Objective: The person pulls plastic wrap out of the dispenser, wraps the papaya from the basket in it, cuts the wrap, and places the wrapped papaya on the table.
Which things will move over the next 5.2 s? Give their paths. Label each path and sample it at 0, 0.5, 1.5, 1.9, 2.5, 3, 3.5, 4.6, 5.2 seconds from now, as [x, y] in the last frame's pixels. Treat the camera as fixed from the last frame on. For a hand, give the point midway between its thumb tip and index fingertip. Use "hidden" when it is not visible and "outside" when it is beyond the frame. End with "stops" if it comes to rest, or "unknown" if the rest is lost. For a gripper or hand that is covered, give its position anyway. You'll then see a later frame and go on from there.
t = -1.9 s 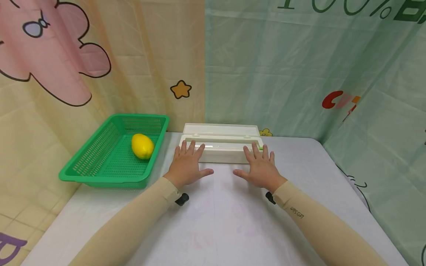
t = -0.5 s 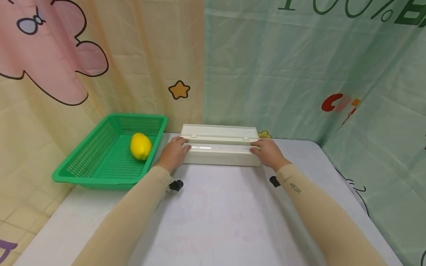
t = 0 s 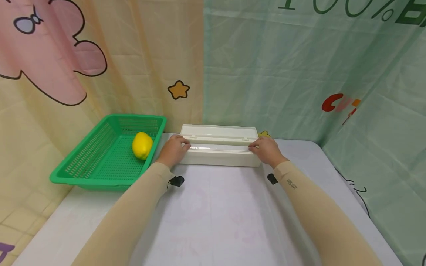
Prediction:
clear plastic wrap sheet: [220, 149] [220, 148] [219, 146] [219, 145] [220, 144] [220, 142] [221, 140] [222, 135] [222, 133]
left hand: [187, 145] [187, 145] [185, 139] [185, 137] [184, 134] [183, 132] [182, 127] [179, 120] [177, 116]
right hand: [249, 148] [248, 148] [251, 145] [252, 143] [255, 141] [257, 138] [259, 133] [266, 124] [270, 121]

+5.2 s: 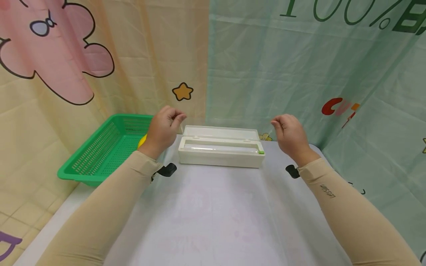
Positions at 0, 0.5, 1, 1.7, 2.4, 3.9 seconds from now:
clear plastic wrap sheet: [226, 133] [226, 132] [227, 132] [228, 133] [229, 132] [224, 166]
left hand: [183, 117] [182, 114] [180, 112] [177, 114] [175, 114] [184, 168]
right hand: [271, 123] [276, 121] [280, 121] [285, 123] [290, 123] [276, 174]

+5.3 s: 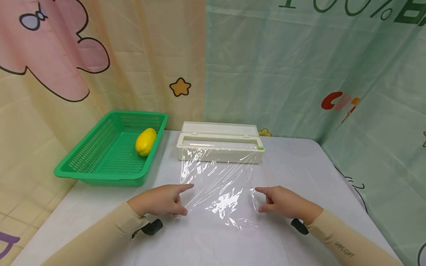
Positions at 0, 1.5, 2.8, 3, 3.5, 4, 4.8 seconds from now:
left hand: [189, 200] [180, 209] [178, 210] [179, 210] [178, 202] [165, 153] [132, 110]
right hand: [256, 201] [255, 212] [258, 214] [258, 216] stops

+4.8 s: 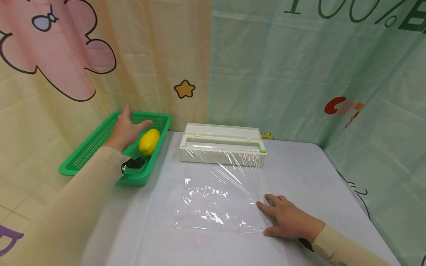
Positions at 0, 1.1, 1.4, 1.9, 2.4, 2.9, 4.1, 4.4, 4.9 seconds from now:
yellow papaya: [149, 142] [149, 142] [149, 143] [148, 139] [144, 131] [142, 119] [158, 113] [168, 114] [182, 118]
left hand: [137, 110] [144, 139] [145, 140] [144, 137] [139, 128] [138, 116] [154, 112] [164, 113] [177, 118]

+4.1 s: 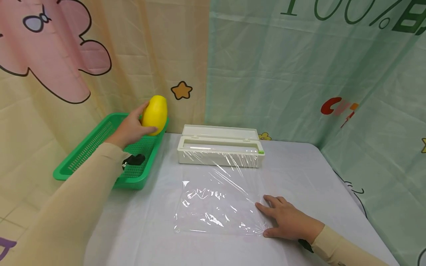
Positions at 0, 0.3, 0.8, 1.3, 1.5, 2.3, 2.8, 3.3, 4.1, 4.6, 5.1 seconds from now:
yellow papaya: [155, 115] [165, 116] [179, 120] [190, 129] [197, 135] [215, 161] [221, 173] [225, 185] [226, 193] stops
left hand: [151, 113] [161, 115] [175, 120] [186, 129] [192, 136] [211, 162] [216, 175] [219, 185] [221, 193] stops

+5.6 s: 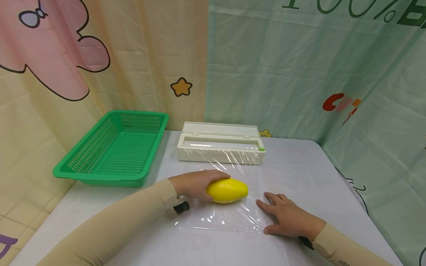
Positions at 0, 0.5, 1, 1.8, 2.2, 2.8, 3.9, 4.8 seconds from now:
left hand: [220, 188] [219, 189] [217, 190] [214, 189] [214, 190] [212, 188] [177, 224] [175, 224]

